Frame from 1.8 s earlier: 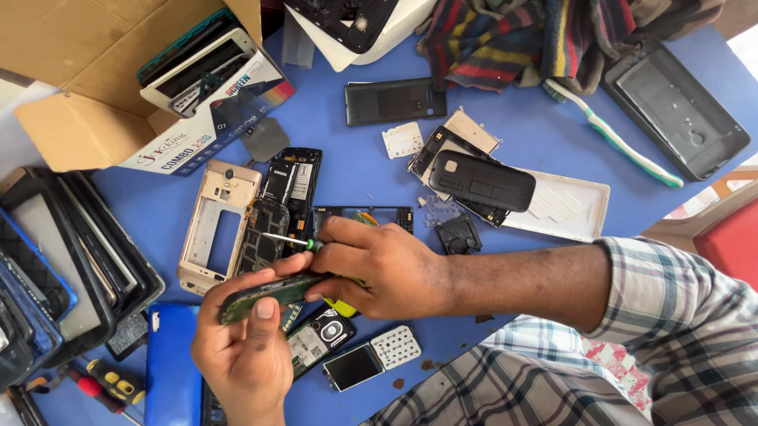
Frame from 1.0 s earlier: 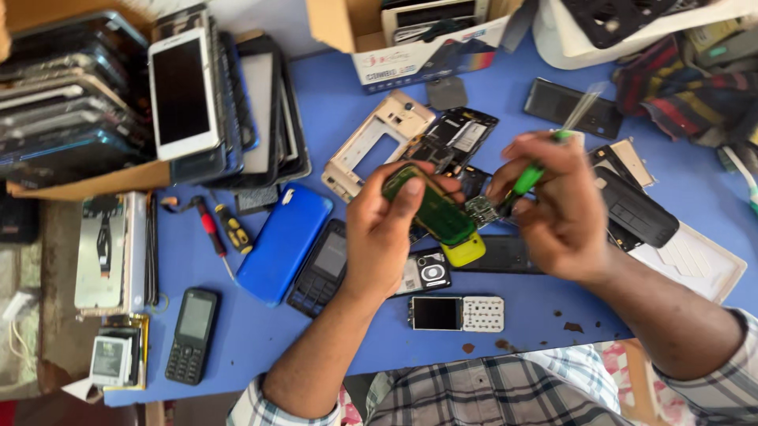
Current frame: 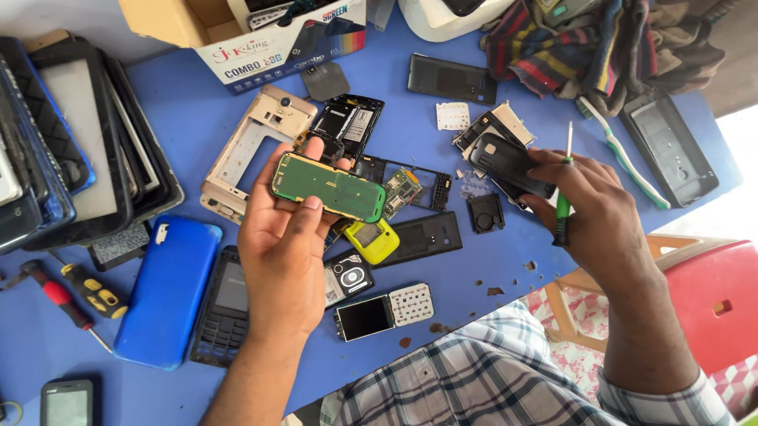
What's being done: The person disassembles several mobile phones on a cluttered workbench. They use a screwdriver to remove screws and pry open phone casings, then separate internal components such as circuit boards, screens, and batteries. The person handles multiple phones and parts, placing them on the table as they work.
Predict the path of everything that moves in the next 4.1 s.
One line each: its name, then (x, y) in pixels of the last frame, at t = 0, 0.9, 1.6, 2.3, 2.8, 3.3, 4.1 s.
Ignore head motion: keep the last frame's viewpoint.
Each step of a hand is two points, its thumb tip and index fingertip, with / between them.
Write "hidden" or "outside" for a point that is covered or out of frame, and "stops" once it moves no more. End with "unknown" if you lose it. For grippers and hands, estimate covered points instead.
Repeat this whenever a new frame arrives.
green-handled screwdriver: (564, 199) (473, 203) (443, 226) (446, 212) (434, 218) (465, 217) (646, 194)
black phone body with green circuit board: (329, 187) (362, 206) (343, 209) (336, 215) (330, 182) (359, 185) (355, 184)
rounded dark grey back cover: (513, 166) (406, 203) (381, 197) (394, 181) (366, 193) (403, 172) (621, 95)
left hand: (317, 198)/(292, 144) (383, 241)/(356, 164) (374, 235)/(327, 166) (347, 219)/(326, 192) (320, 204)/(336, 176) (315, 205)/(335, 174) (296, 192)/(317, 173)
right hand: (523, 198)/(537, 173) (441, 196)/(437, 186) (405, 253)/(407, 202) (431, 231)/(418, 197) (386, 222)/(401, 183) (414, 212)/(438, 172) (617, 174)/(630, 136)

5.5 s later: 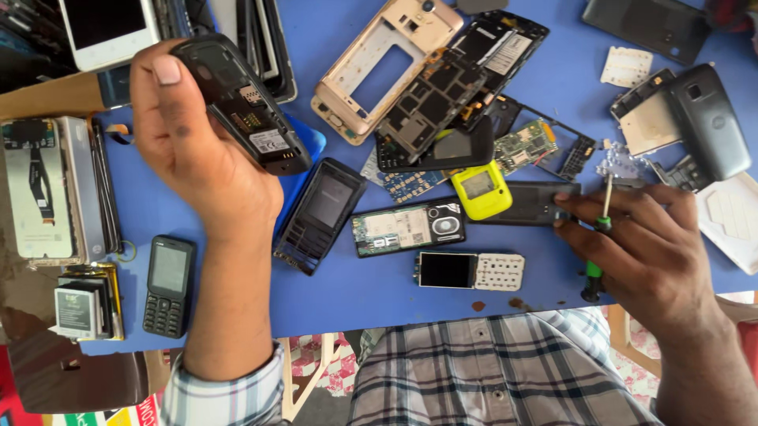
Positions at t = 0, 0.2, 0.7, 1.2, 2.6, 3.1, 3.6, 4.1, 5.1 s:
green-handled screwdriver: (599, 239) (644, 249) outside (621, 220) (669, 216) (647, 207) (625, 239) (652, 249) (595, 275)
black phone body with green circuit board: (243, 104) (240, 113) (292, 130) (308, 127) (324, 125) (359, 111) (515, 153) (602, 189) (566, 244)
flat dark rectangular back cover: (531, 202) (557, 197) (677, 152) (627, 78) stops
black keypad phone front with red trim: (444, 147) (444, 147) (444, 147) (444, 147) (624, 126) (611, 113) (594, 116) stops
blue keypad circuit board: (417, 182) (417, 182) (417, 182) (417, 182) (614, 183) (592, 170) stops
black front housing with empty key holes: (320, 215) (320, 215) (320, 215) (320, 215) (320, 215) (320, 215) (320, 215) (320, 215) (243, 263)
left hand: (156, 70)/(212, 87) (154, 74)/(214, 84) (225, 76)/(272, 99) (245, 73)/(284, 97) (275, 85)/(295, 94) (305, 84)/(335, 79) (436, 164)/(454, 148) (486, 201)/(485, 172) (254, 296)/(237, 295)
right hand: (572, 241)/(565, 232) (601, 214)/(604, 227) (712, 184)/(740, 186) (548, 225)/(581, 189) (664, 160)/(657, 174) (637, 168)/(633, 169) (578, 203)/(581, 169) (601, 190)/(584, 195) (541, 235)/(546, 224)

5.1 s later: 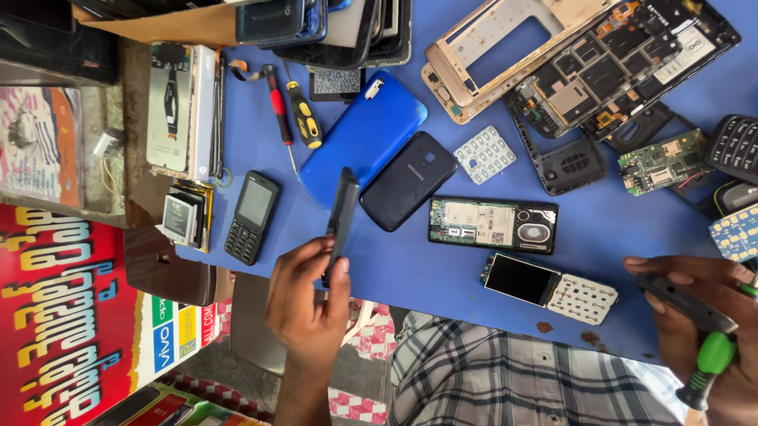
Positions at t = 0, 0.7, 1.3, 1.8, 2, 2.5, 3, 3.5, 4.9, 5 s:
green-handled screwdriver: (718, 349) (713, 330) (713, 326) (726, 324) (725, 328) (727, 326) (722, 319) (719, 322) (724, 315) (723, 314)
black phone body with green circuit board: (687, 303) (669, 291) (672, 284) (683, 283) (683, 285) (685, 280) (683, 274) (684, 275) (688, 271) (689, 270)
cracked phone screen with metal backing: (583, 78) (583, 78) (612, 74) (576, 45) (565, 29) (537, 23) (570, 50) (567, 50) (499, 2) (494, 6)
gold phone frame: (515, 45) (515, 45) (515, 45) (515, 45) (515, 45) (515, 45) (515, 45) (515, 45) (525, 43) (532, 51)
black front housing with empty key holes: (340, 225) (399, 193) (408, 200) (414, 206) stops
left hand: (343, 256)/(331, 251) (448, 247)/(422, 214) (569, 157)/(590, 94) (538, 75)/(531, 49) (515, 53)/(512, 39) (473, 22)/(485, 34) (524, 66)/(520, 51) (512, 55)/(518, 50) (469, 41)/(458, 32) (471, 39)/(462, 33)
right hand: (657, 283)/(667, 273) (645, 281)/(689, 280) (648, 282)/(691, 273) (657, 278)/(701, 268) (655, 277)/(705, 267) (665, 277)/(710, 270) (662, 272)/(703, 263) (658, 272)/(701, 266) (664, 266)/(701, 277) (665, 266)/(699, 276)

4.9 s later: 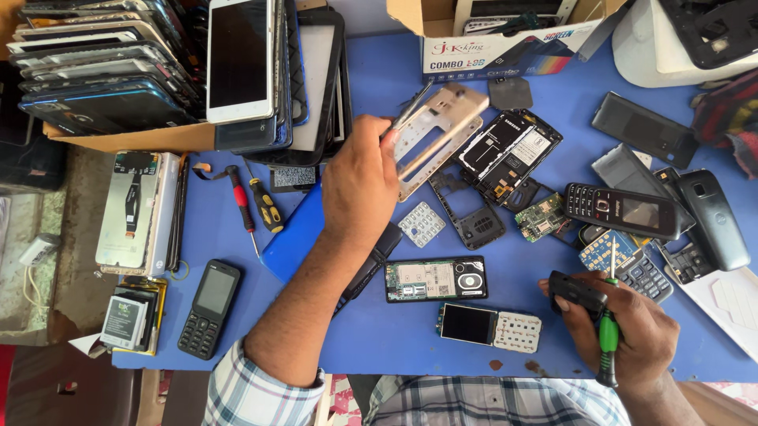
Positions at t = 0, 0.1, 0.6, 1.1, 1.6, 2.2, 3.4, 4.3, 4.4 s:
green-handled screwdriver: (609, 322) (608, 321) (609, 321) (609, 322) (611, 318) (597, 322) (674, 334) (670, 320) (669, 319)
black phone body with green circuit board: (578, 292) (578, 292) (578, 291) (577, 291) (579, 287) (568, 291) (650, 300) (642, 286) (642, 286)
cracked phone screen with metal backing: (409, 109) (406, 112) (396, 110) (388, 117) (395, 121) (403, 123) stops
gold phone frame: (432, 136) (438, 141) (457, 161) (457, 161) (457, 161) (475, 153) (459, 150) (453, 134) (456, 139)
left hand: (391, 135)/(382, 129) (393, 134)/(386, 130) (389, 130)/(375, 131) (383, 139)/(365, 113) (396, 151)/(371, 136) (478, 206)/(449, 149) (455, 172)/(436, 133) stops
right hand: (562, 291)/(587, 295) (562, 291)/(586, 295) (562, 290)/(588, 296) (562, 291)/(585, 283) (564, 290)/(586, 285) (554, 296)/(581, 285) (638, 296)/(656, 296) (634, 280)/(647, 282) (634, 281)/(647, 281)

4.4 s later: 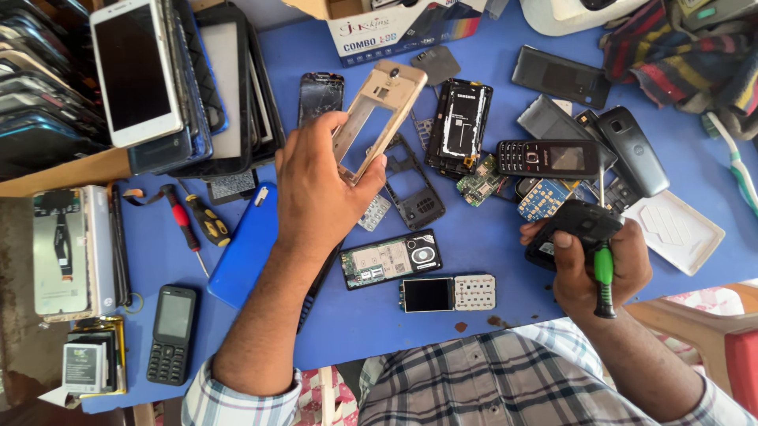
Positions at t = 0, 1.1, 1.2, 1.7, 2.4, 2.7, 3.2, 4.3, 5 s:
green-handled screwdriver: (603, 258) (531, 281) (587, 283) (636, 307) (592, 260) stops
black phone body with green circuit board: (573, 232) (468, 239) (462, 222) (415, 192) (423, 194) (424, 189) (420, 190) (428, 189) (432, 187)
rounded dark grey back cover: (632, 151) (632, 151) (632, 151) (632, 151) (632, 151) (632, 151) (632, 151) (683, 144) (677, 130)
gold phone frame: (375, 122) (395, 131) stops
left hand: (382, 160)/(345, 115) (466, 245)/(462, 219) (457, 221)/(448, 205) (392, 173)/(385, 179) (399, 173)/(397, 174) (401, 171)/(401, 173) (400, 173)/(401, 177) (405, 168)/(404, 173) (415, 165)/(413, 175)
right hand: (564, 229)/(579, 225) (496, 287)/(521, 250) (545, 273)/(568, 242) (606, 293)/(620, 253) (591, 271)/(620, 230) (590, 270)/(610, 235) (663, 237)/(669, 223) (664, 183)/(690, 155) (651, 144)/(671, 108)

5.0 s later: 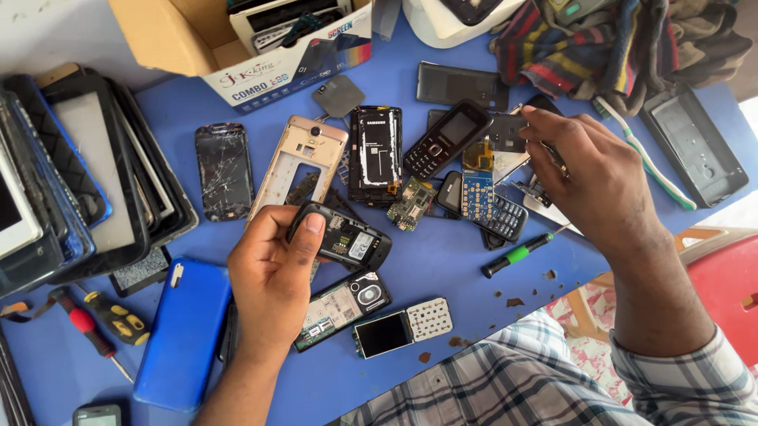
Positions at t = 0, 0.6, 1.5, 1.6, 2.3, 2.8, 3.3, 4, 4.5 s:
black phone body with green circuit board: (340, 237) (337, 236) (335, 230) (336, 228) (337, 236) (332, 242) (258, 295) (265, 312) (297, 292)
blue keypad circuit board: (477, 189) (486, 196) (537, 162) (525, 168) (504, 156) (483, 145) (461, 158) stops
left hand: (315, 220)/(317, 228) (316, 222)/(318, 228) (303, 212)/(312, 219) (302, 212)/(312, 211) (307, 224)/(311, 198) (303, 224)/(311, 202) (167, 264)/(292, 215) (134, 299)/(322, 214) (295, 267)/(314, 242)
right hand: (526, 147)/(532, 114) (465, 217)/(466, 176) (588, 158)/(565, 143) (572, 173)/(551, 152) (530, 180)/(535, 163) (508, 186)/(494, 172) (464, 214)/(463, 215) (454, 227)/(451, 223) (450, 222)/(447, 225)

